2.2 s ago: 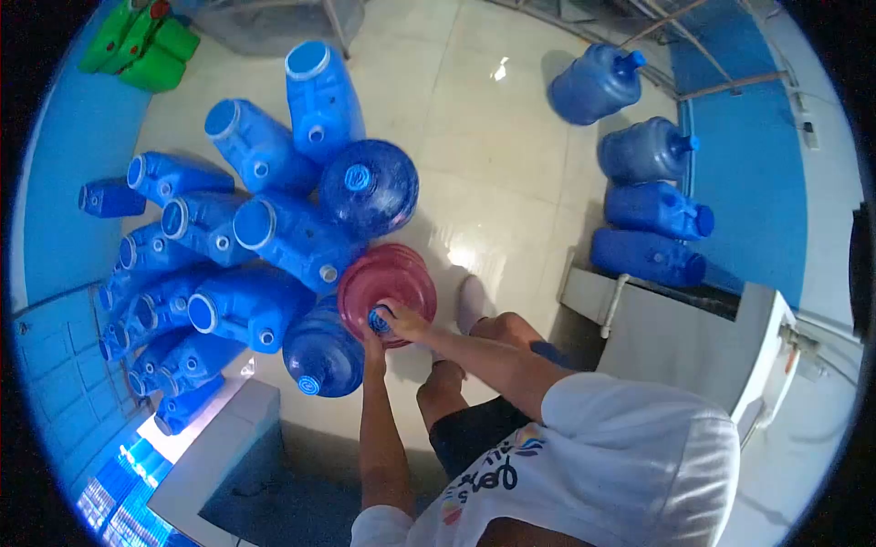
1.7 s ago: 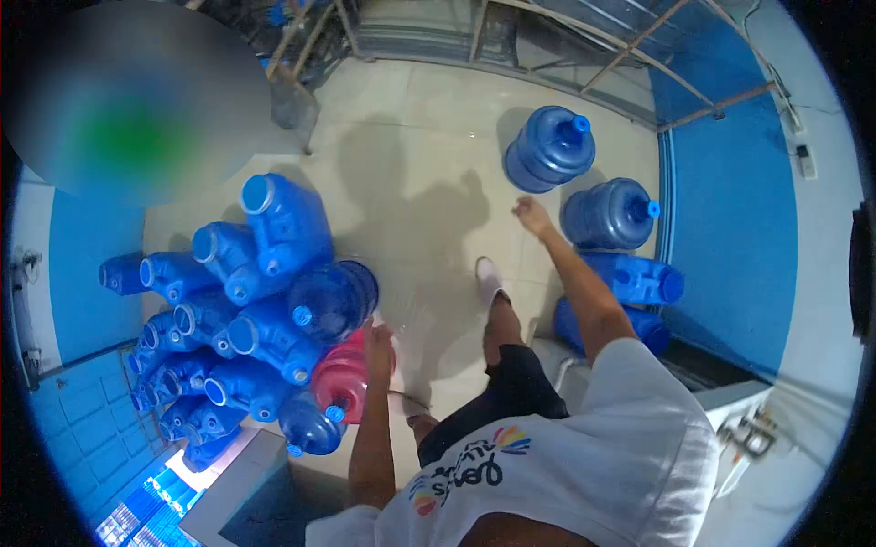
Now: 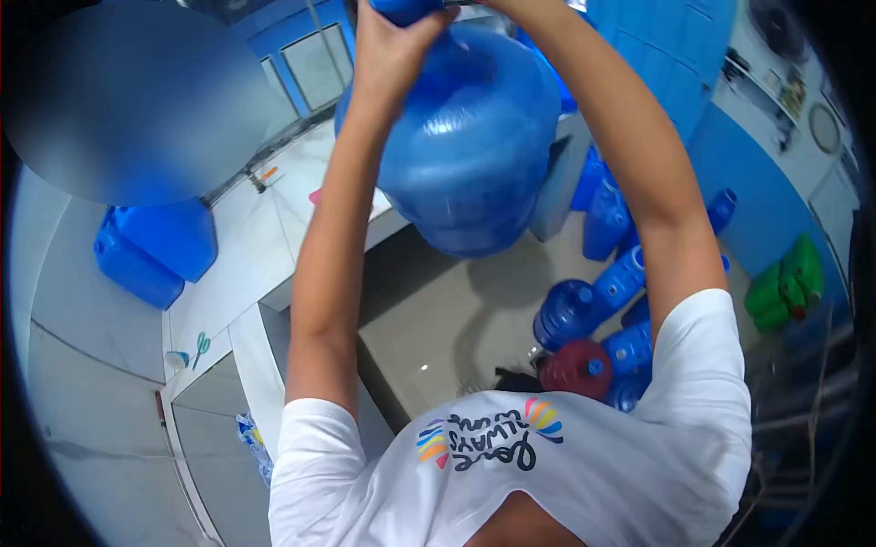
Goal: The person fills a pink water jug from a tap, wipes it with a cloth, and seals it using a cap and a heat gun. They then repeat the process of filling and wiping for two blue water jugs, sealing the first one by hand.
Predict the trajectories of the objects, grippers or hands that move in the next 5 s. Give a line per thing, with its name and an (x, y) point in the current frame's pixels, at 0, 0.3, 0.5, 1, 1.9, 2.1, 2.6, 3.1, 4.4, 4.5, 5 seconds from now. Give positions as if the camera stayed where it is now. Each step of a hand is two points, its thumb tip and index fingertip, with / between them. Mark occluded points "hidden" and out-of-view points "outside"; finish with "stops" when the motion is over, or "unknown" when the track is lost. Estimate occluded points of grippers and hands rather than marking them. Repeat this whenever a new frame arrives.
round blue water jug: hidden (377, 92) (367, 98) (363, 102) (358, 108) (358, 106) (351, 109) (350, 110) (359, 113) stops
blue jug cap: hidden outside (343, 1) (337, 4) (400, 37) hidden hidden hidden hidden hidden hidden

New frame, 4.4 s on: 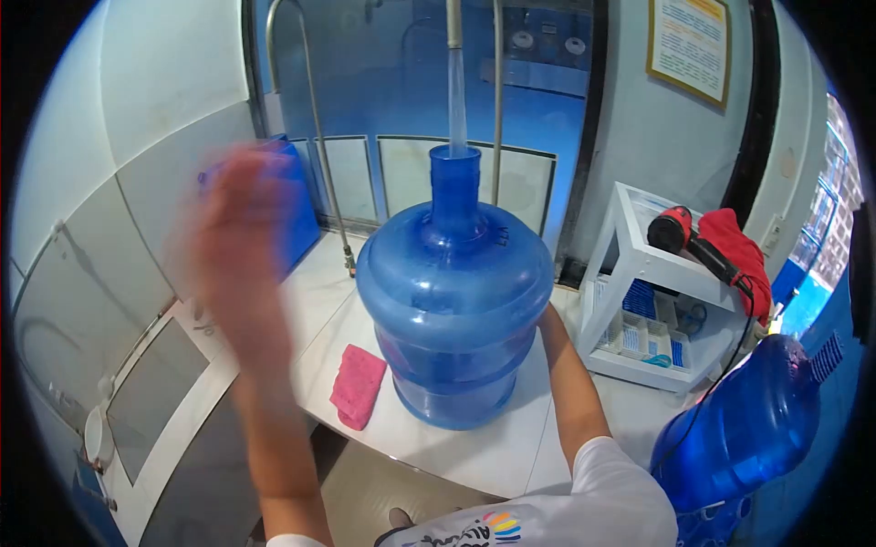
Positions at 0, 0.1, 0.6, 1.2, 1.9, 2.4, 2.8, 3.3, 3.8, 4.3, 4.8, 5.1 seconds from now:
pink cloth: (357, 386) (357, 386) (357, 386) (344, 396) (138, 416) (141, 366) (142, 378) (112, 350) (128, 352) (130, 349) (127, 353) (116, 376)
left hand: (265, 248)/(287, 227) (352, 198)/(364, 181) (368, 327)/(378, 320) (334, 401)/(317, 391) (116, 408)/(128, 403) (122, 362)/(124, 362) (137, 353)/(138, 351) (88, 339)/(90, 338) (118, 354)/(128, 346) (118, 343)/(122, 340) (108, 334)/(109, 342) (121, 378)/(118, 380)
right hand: (526, 292)/(524, 295) (528, 294)/(528, 297) (522, 398)/(525, 397) (363, 441)/(360, 432) (129, 398)/(127, 398) (131, 341)/(135, 342) (117, 336)/(118, 340) (124, 359)/(122, 357) (119, 350)/(115, 341) (124, 333)/(123, 332) (119, 346)/(119, 353) (106, 380)/(106, 384)

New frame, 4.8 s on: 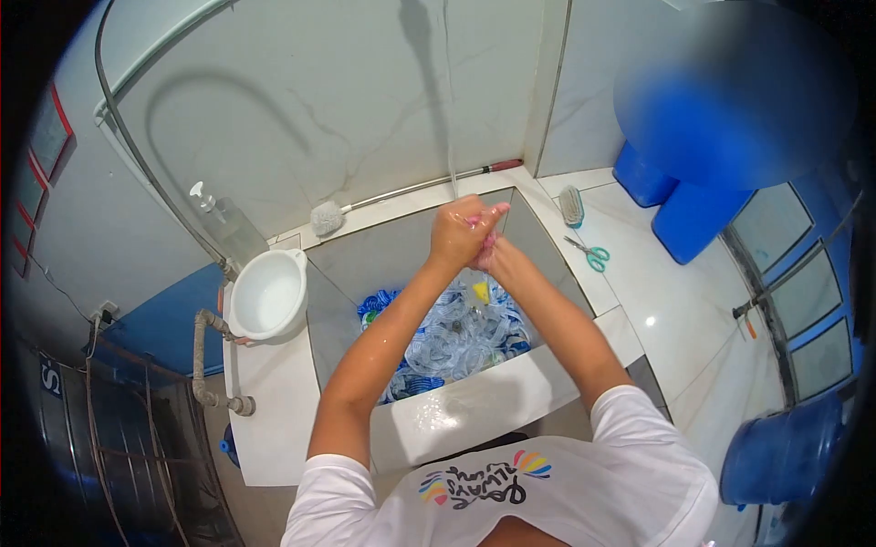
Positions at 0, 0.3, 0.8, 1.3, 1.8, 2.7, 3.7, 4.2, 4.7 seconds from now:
pink cloth: (483, 239) (448, 283) (599, 406) (690, 479) outside outside outside outside hidden
left hand: (501, 209)/(488, 222) (509, 324)/(494, 322) (543, 375)/(540, 371) (698, 454)/(693, 461) unknown
right hand: (457, 209)/(444, 219) (422, 283)/(412, 286) (499, 316)/(497, 318) (708, 492)/(707, 476) outside outside unknown

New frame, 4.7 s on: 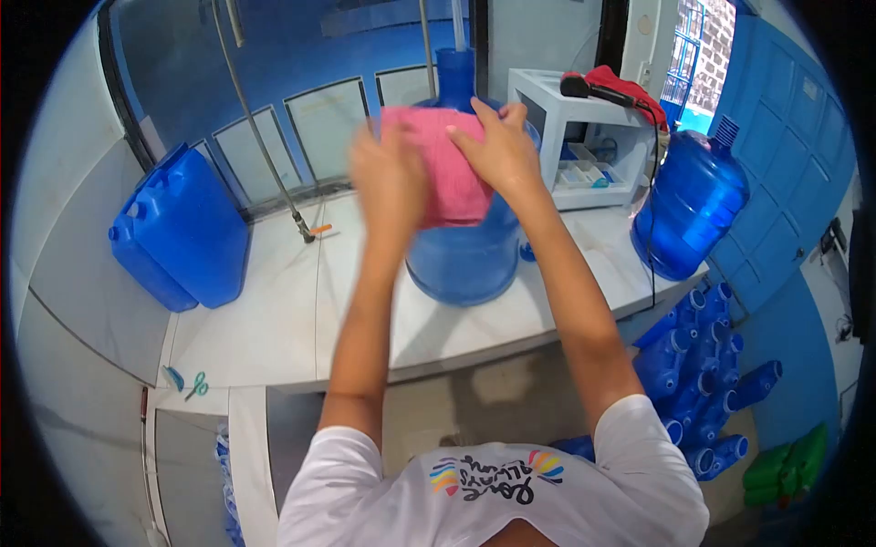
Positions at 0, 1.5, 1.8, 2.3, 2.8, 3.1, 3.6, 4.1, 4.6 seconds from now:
pink cloth: (441, 164) (382, 184) (418, 245) (497, 162) (521, 142) (493, 105) (531, 178) (508, 167) (519, 226)
left hand: (428, 147)/(415, 131) (391, 176)/(384, 157) (433, 234)/(404, 219) (552, 159)/(553, 129) (551, 230)/(560, 202) (499, 231)/(427, 226) (495, 230)/(426, 230) (476, 236)/(428, 236) (474, 233)/(424, 236)
right hand: (468, 126)/(489, 103) (512, 122)/(506, 110) (518, 123)/(508, 111) (579, 141)/(566, 120) (521, 146)/(521, 120) (473, 88)/(462, 102) (518, 180)/(504, 173) (505, 163)/(489, 159) (495, 236)/(511, 214)

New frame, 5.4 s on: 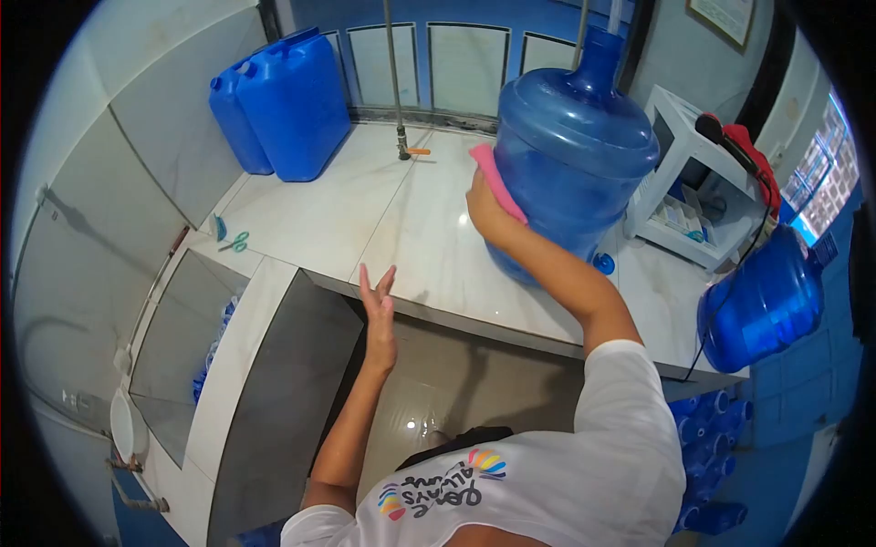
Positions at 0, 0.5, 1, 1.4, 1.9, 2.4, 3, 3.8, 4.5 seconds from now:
round blue water jug: hidden outside outside outside outside outside outside (277, 477) (320, 168)
blue jug cap: (604, 264) (604, 264) (604, 264) (604, 264) (604, 264) outside outside (188, 477) (285, 40)
pink cloth: (497, 182) (572, 282) (587, 319) hidden hidden hidden hidden (593, 317) (593, 317)
blue jug cap: hidden hidden hidden outside outside outside outside (185, 486) (282, 40)
left hand: (387, 298)/(363, 267) (345, 398)/(324, 386) (323, 491)/(307, 479) outside outside outside outside (200, 523)/(171, 495) (240, 50)/(257, 45)
right hand: (493, 195)/(492, 175) (574, 294)/(564, 288) (596, 316)/(595, 293) (317, 460)/(298, 449) outside outside outside (149, 488)/(164, 475) (254, 30)/(281, 22)

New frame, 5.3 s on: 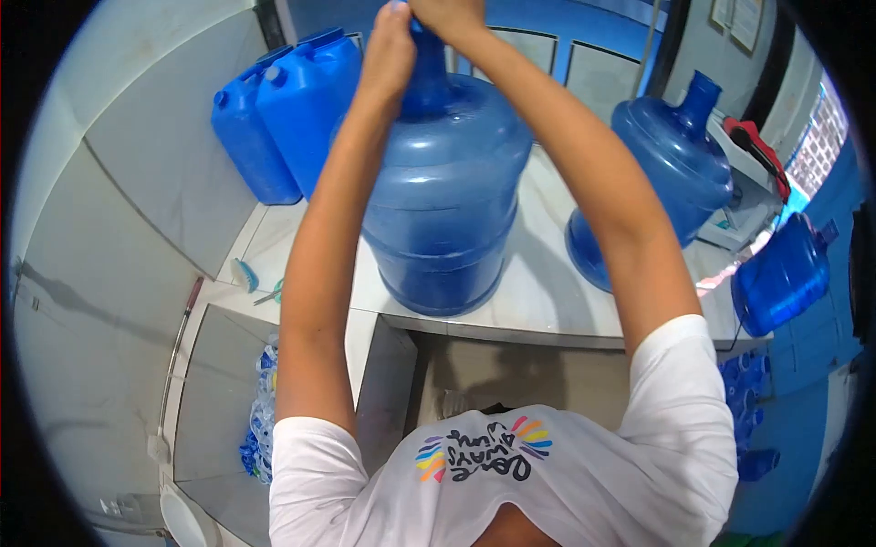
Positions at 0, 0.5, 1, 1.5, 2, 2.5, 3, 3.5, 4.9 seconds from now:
round blue water jug: (435, 189) (440, 168) stops
blue jug cap: (422, 19) (518, 259) (503, 277) (503, 277) (503, 277) (503, 277) (503, 277) (503, 277) hidden
pink cloth: (666, 313) (666, 313) (666, 313) (676, 297) (683, 225) (653, 262) (653, 275) (595, 227) (582, 204)
blue jug cap: (422, 19) (518, 259) (503, 277) (503, 277) (503, 277) (503, 277) (503, 277) (503, 277) hidden
left hand: (405, 4)/(416, 8) (464, 23)/outside (477, 102)/(414, 54) (620, 251)/(610, 235) (617, 213)/(597, 203) (620, 214)/(603, 203) (674, 303)/(656, 275) (623, 201)/(607, 179) (608, 134)/(604, 126)
right hand: outside (522, 250)/(535, 255) (577, 297)/(579, 293) (690, 287)/(688, 288) (701, 198)/(677, 200) (675, 232)/(662, 233) (687, 280)/(680, 262) (703, 230)/(694, 213) (673, 242)/(689, 233)

